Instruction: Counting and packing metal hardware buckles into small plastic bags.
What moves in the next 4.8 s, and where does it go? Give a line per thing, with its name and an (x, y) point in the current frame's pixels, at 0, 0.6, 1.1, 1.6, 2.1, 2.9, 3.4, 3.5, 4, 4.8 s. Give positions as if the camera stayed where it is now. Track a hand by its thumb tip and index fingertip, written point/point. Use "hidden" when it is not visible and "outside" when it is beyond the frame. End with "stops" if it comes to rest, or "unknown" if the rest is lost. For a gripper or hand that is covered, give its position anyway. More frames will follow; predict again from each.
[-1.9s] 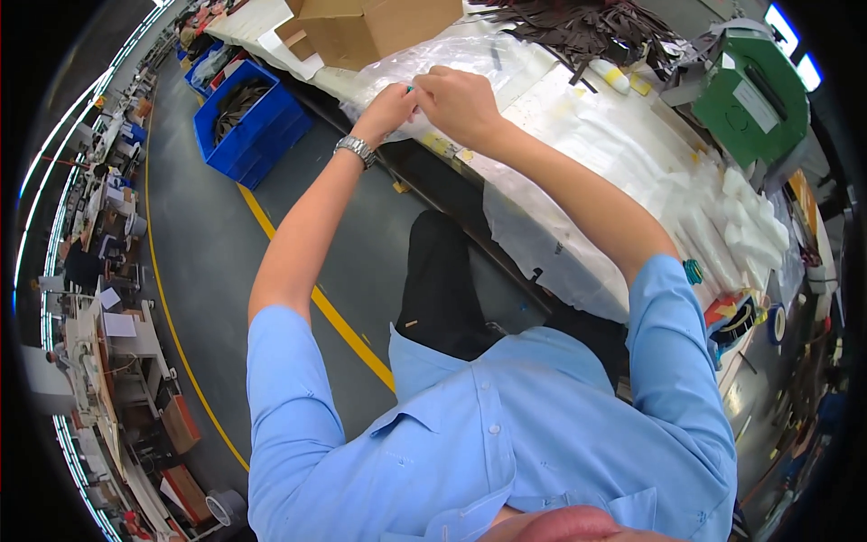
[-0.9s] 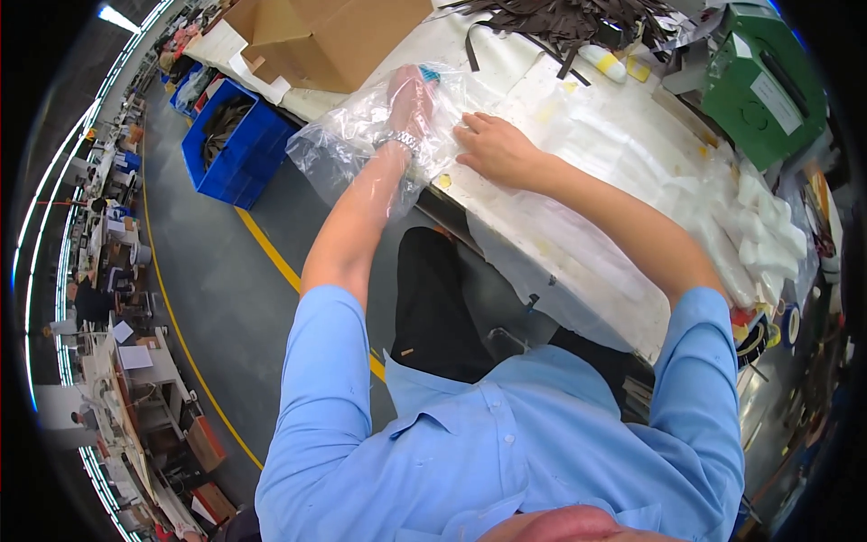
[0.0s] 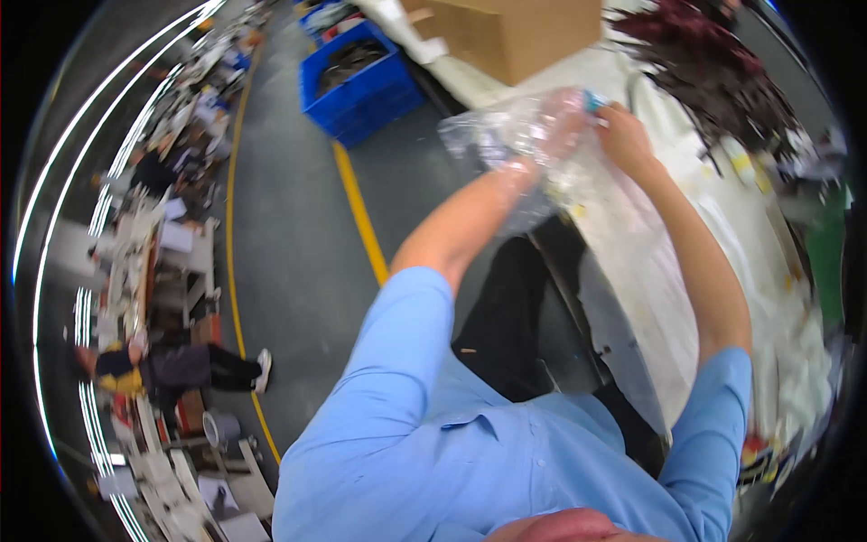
stack of teal buckles: (592, 103) (570, 76) (569, 84) (574, 87) (581, 92) stops
stack of teal buckles: (737, 402) (737, 402) (737, 402) (737, 402) (737, 402) (729, 404) (725, 405) (725, 404) (712, 411) (586, 302)
left hand: (576, 118)/(572, 106) (581, 110)/(575, 104) (542, 144)/(541, 139) (585, 281)/(583, 276) (680, 271)/(682, 266) (738, 383)/(737, 368) (713, 408)/(719, 391) (711, 408)/(717, 392) (697, 425)/(701, 416) (570, 317)/(560, 307)
right hand: (591, 116)/(589, 109) (594, 113)/(586, 95) (600, 108)/(588, 92) (683, 144)/(683, 140) (694, 326)/(699, 311) (713, 396)/(745, 391) (714, 413)/(743, 403) (719, 416)/(744, 404) (734, 390)/(718, 374) (584, 253)/(567, 257)

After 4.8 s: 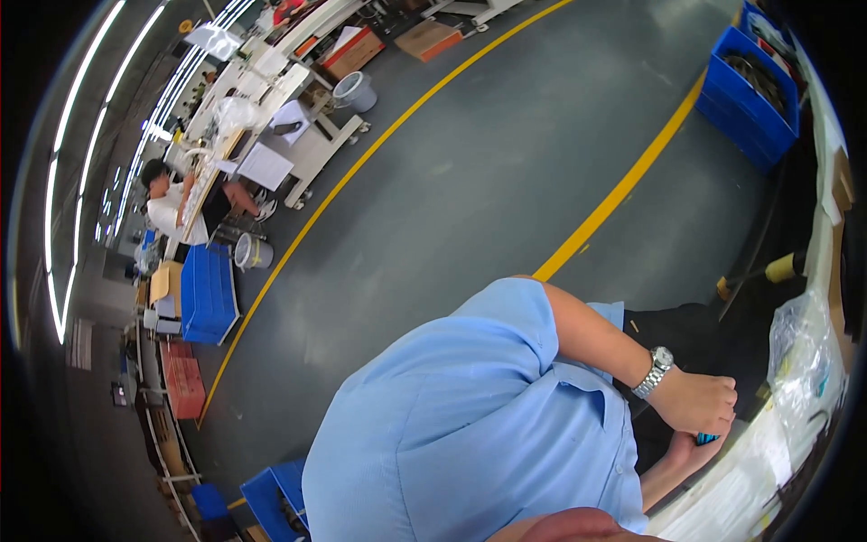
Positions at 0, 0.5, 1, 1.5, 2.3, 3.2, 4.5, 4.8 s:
stack of teal buckles: (706, 436) (740, 364) (758, 307) (766, 253) (806, 387) (816, 378) (827, 373) (827, 373)
clear plastic bag: (802, 359) (802, 359) (802, 359) (802, 359) (814, 373) (796, 357) (791, 346) (798, 363)
left hand: (706, 433)/(711, 422) (735, 363)/(735, 349) (748, 318)/(745, 302) (759, 263)/(764, 256) (806, 371)/(816, 364) (808, 399)/(818, 384) (798, 384)/(801, 380) (762, 350)/(765, 345)
right hand: (731, 418)/(726, 403) (759, 335)/(750, 320) (775, 275)/(762, 273) (775, 308)/(766, 298) (813, 339)/(829, 331) (806, 429)/(811, 437) (814, 381)/(824, 370) (808, 380)/(824, 369)

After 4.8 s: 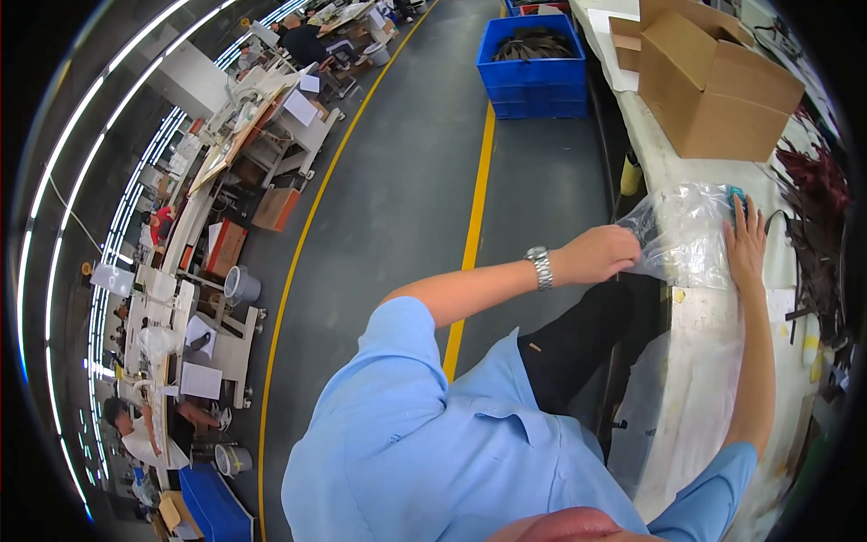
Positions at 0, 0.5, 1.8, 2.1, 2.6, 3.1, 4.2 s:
white foam wrapping sheets: (715, 379) (715, 379) (737, 424) (628, 492) outside outside outside
left hand: (634, 266)/(635, 259) (547, 343)/(546, 318) (588, 377)/(597, 360) (592, 477)/(607, 478) outside (559, 500)/(555, 499) unknown
right hand: (730, 223)/(737, 196) (733, 218)/(739, 191) (739, 456)/(749, 452) (573, 500)/(602, 497) outside (503, 528)/(505, 527) outside

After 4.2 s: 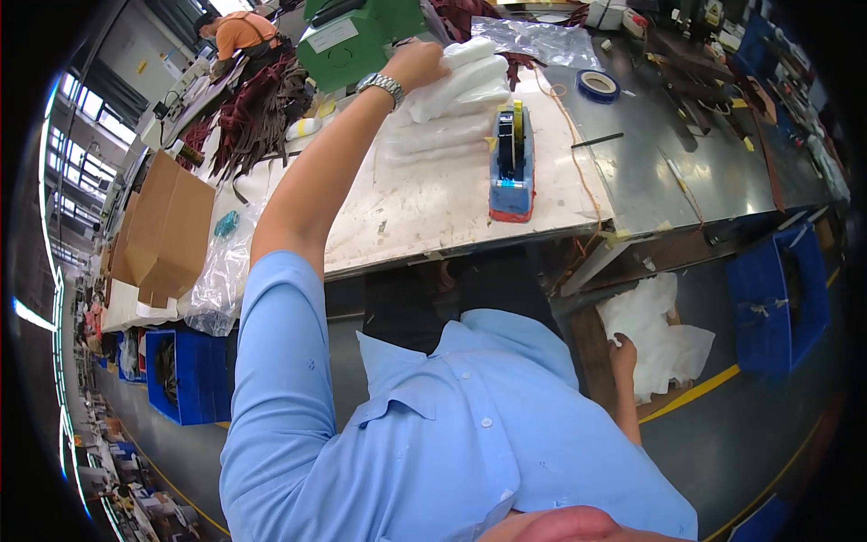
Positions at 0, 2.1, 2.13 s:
white foam wrapping sheets: (639, 332) (608, 321) (608, 321)
white foam-wrapped bundle: (458, 57) (375, 209) (376, 209)
left hand: (447, 68)/(434, 61) (344, 222)/(341, 213) (345, 222)/(342, 214)
right hand: (611, 340)/(617, 333) (401, 200)/(408, 186) (404, 201)/(407, 183)

